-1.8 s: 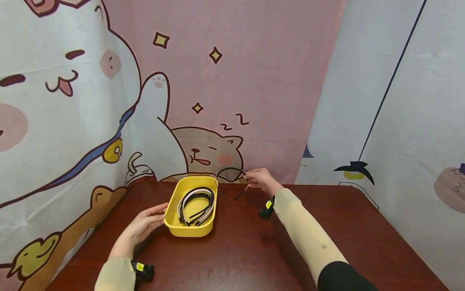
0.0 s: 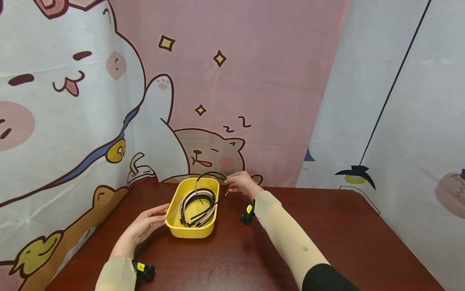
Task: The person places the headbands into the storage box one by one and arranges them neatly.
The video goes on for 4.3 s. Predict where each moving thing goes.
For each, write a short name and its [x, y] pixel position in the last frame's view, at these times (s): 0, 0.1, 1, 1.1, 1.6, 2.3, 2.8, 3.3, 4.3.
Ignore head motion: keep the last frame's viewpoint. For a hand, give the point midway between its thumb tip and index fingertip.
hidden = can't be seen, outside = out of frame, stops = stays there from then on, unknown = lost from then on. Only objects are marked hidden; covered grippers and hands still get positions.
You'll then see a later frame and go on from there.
thin black headband: [211, 172] [210, 172] [202, 175] [201, 175] [198, 178] [196, 181] [201, 185] stops
right hand: [230, 181] [229, 181] [221, 184] [220, 185] [218, 187] [216, 190] [217, 192] [218, 193] [246, 185]

